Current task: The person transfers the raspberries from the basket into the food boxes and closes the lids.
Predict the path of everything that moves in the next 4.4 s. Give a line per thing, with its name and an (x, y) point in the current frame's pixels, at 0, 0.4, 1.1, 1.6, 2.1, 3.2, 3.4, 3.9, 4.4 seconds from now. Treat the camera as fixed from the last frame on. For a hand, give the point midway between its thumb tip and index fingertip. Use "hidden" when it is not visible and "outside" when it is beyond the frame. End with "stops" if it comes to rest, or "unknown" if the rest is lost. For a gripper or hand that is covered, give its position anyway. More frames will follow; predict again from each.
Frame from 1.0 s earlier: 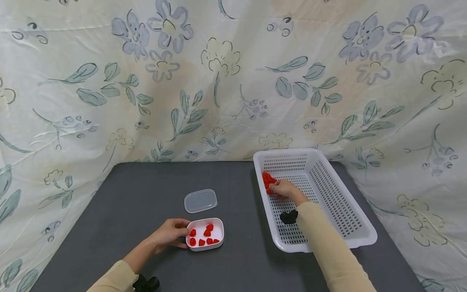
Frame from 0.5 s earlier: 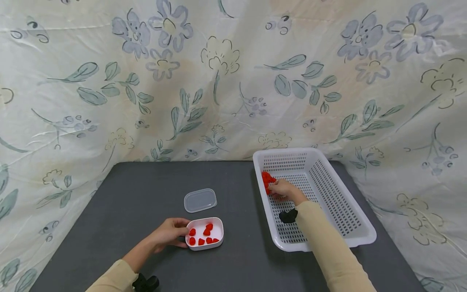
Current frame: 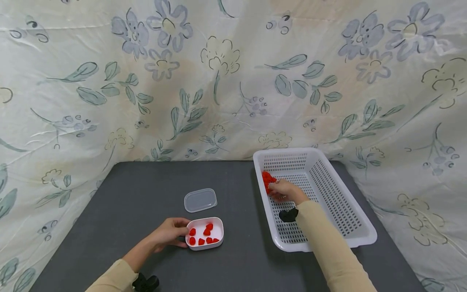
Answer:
red raspberry: (269, 191) (269, 191) (272, 184) (267, 176) (252, 178) (213, 209) (208, 216) (202, 227) (196, 235)
right hand: (271, 189) (269, 188) (273, 180) (268, 174) (251, 176) (212, 209) (207, 216) (202, 227) (201, 226)

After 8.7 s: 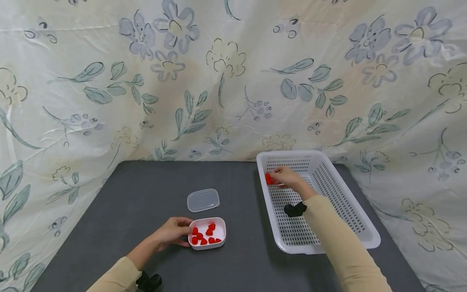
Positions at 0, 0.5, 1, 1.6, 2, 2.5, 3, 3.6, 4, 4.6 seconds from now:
red raspberry: (271, 179) (259, 174) (229, 189) (207, 213) (203, 224) (208, 235) stops
right hand: (273, 176) (259, 172) (230, 190) (207, 219) (204, 229) (205, 224) (223, 184) (258, 161) (273, 166) (281, 174)

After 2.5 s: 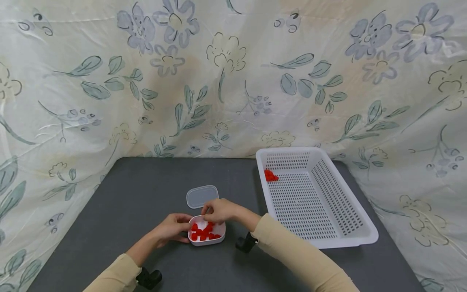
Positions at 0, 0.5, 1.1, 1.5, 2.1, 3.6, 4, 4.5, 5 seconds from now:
right hand: (205, 219) (223, 180) (258, 157) (273, 163) (280, 171) (274, 182) (273, 182) (271, 180) (274, 172)

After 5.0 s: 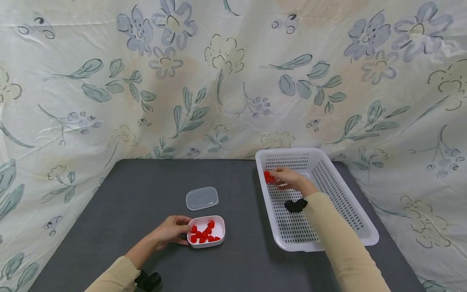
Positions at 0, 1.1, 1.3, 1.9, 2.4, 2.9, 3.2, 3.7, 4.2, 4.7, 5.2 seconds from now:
red raspberry: (272, 179) (245, 178) (239, 186) (210, 209) (202, 220) (200, 225) stops
right hand: (273, 176) (245, 176) (237, 184) (210, 211) (202, 222) (202, 222) (204, 210) (225, 178) (254, 160) (270, 166) (275, 173)

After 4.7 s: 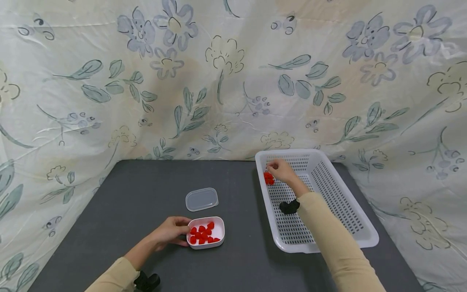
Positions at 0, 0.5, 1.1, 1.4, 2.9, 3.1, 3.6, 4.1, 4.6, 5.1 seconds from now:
red raspberry: (271, 182) (271, 182) (271, 177) (271, 179) (270, 188) (271, 188) (270, 183) (266, 174) (247, 176) (220, 199)
right hand: (270, 168) (275, 175) (274, 177) (273, 180) (272, 186) (270, 187) (271, 180) (266, 170) (247, 176) (220, 199)

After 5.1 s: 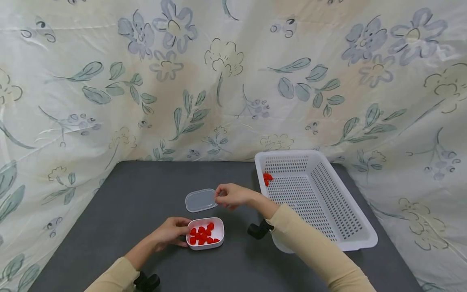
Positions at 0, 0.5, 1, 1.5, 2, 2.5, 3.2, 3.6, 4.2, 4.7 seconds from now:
red raspberry: (217, 201) (206, 216) (200, 227) (198, 235) stops
right hand: (216, 201) (206, 220) (201, 228) (208, 206) (240, 166) (267, 163) (274, 179) (272, 180) stops

